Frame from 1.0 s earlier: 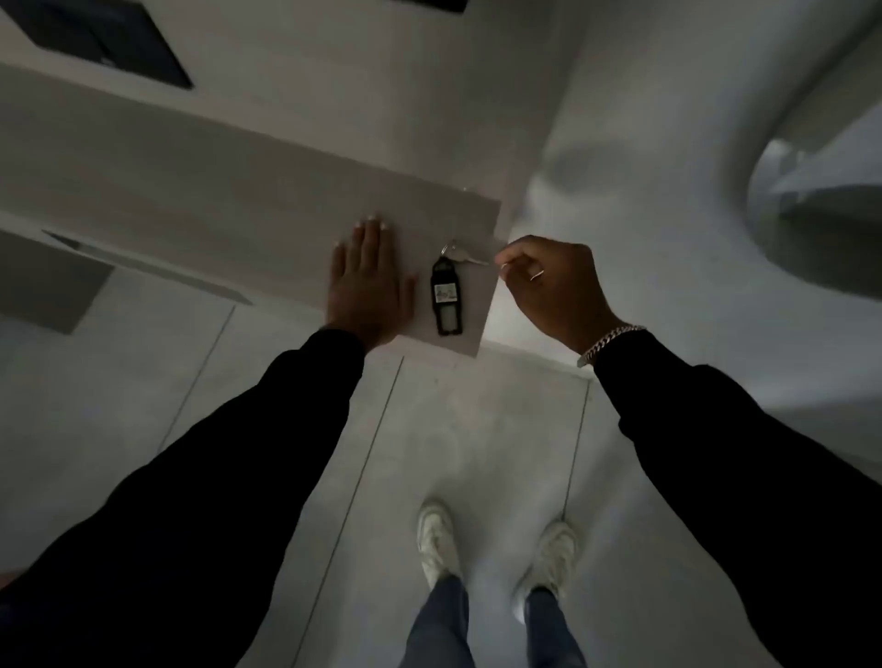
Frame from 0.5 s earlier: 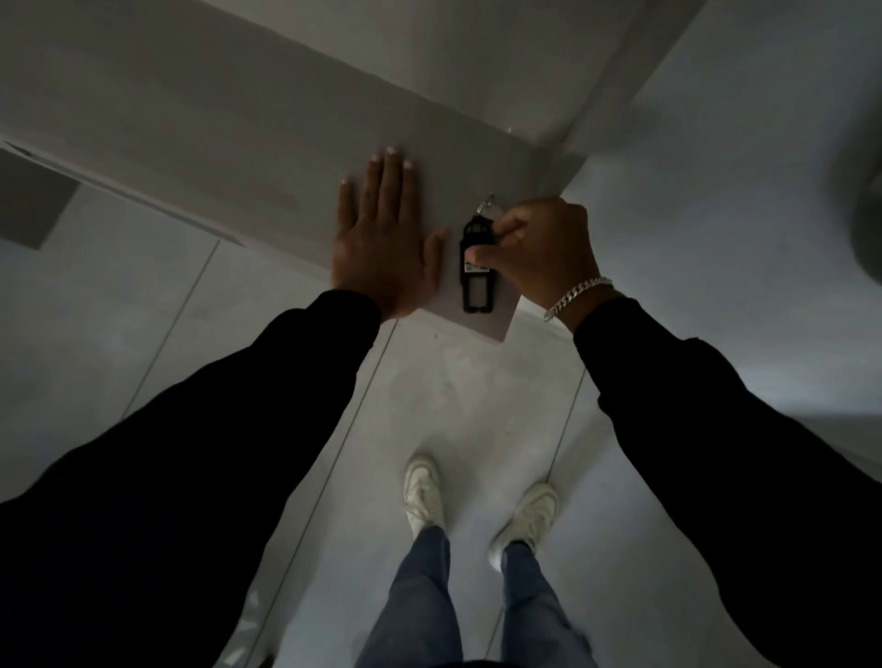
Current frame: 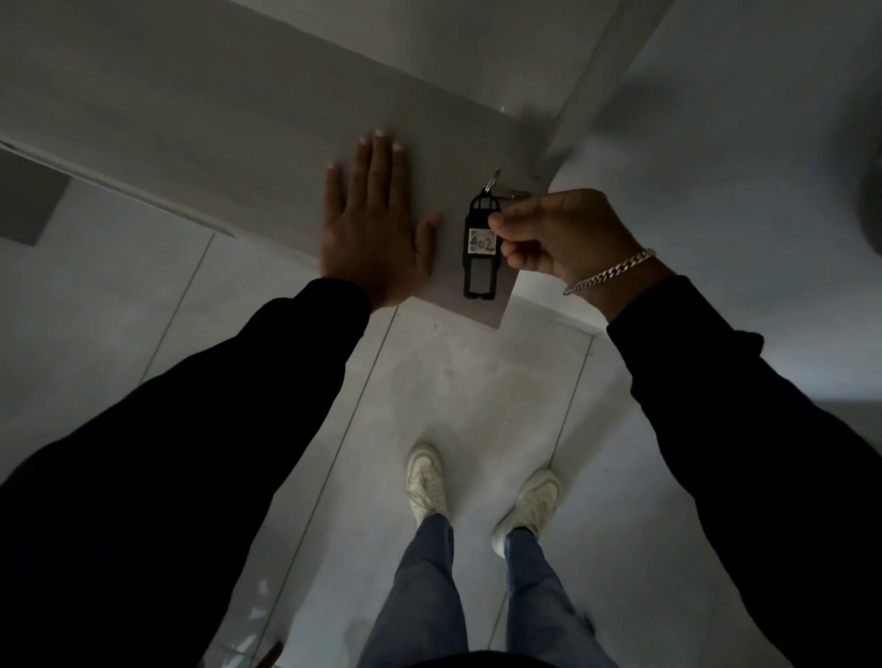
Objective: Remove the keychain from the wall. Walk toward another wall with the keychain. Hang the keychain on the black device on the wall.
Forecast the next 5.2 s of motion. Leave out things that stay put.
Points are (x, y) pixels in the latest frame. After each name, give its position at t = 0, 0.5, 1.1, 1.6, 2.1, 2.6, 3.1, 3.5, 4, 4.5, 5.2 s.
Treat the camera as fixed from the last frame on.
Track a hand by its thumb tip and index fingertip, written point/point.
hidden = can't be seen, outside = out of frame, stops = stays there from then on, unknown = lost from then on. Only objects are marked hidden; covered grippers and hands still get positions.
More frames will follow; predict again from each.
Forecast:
black keychain with white label and key: (482, 242) (554, 276) outside hidden hidden hidden hidden hidden hidden hidden hidden
left hand: (432, 211)/(389, 148) (459, 205)/(420, 131) outside unknown
right hand: (490, 227)/(494, 226) (569, 245)/(568, 243) outside unknown

